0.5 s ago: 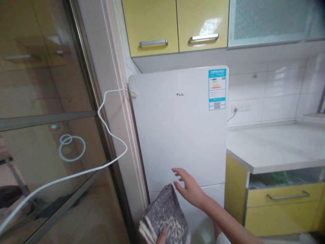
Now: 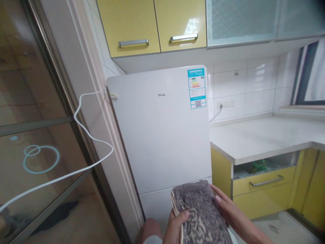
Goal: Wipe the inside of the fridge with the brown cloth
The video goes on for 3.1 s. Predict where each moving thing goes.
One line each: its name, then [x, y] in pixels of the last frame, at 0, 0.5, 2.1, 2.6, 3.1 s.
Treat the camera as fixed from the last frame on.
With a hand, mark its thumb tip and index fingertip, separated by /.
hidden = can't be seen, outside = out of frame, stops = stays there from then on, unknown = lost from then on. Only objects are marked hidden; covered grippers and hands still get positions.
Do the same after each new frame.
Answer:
brown patterned cloth: [199, 216] [217, 220] [241, 151] stops
left hand: [186, 212]/[188, 204] [204, 212]/[205, 198] [187, 226]/[185, 226] [181, 223]/[180, 219] [172, 213]/[170, 208]
right hand: [216, 194]/[206, 184] [219, 206]/[212, 205] unknown

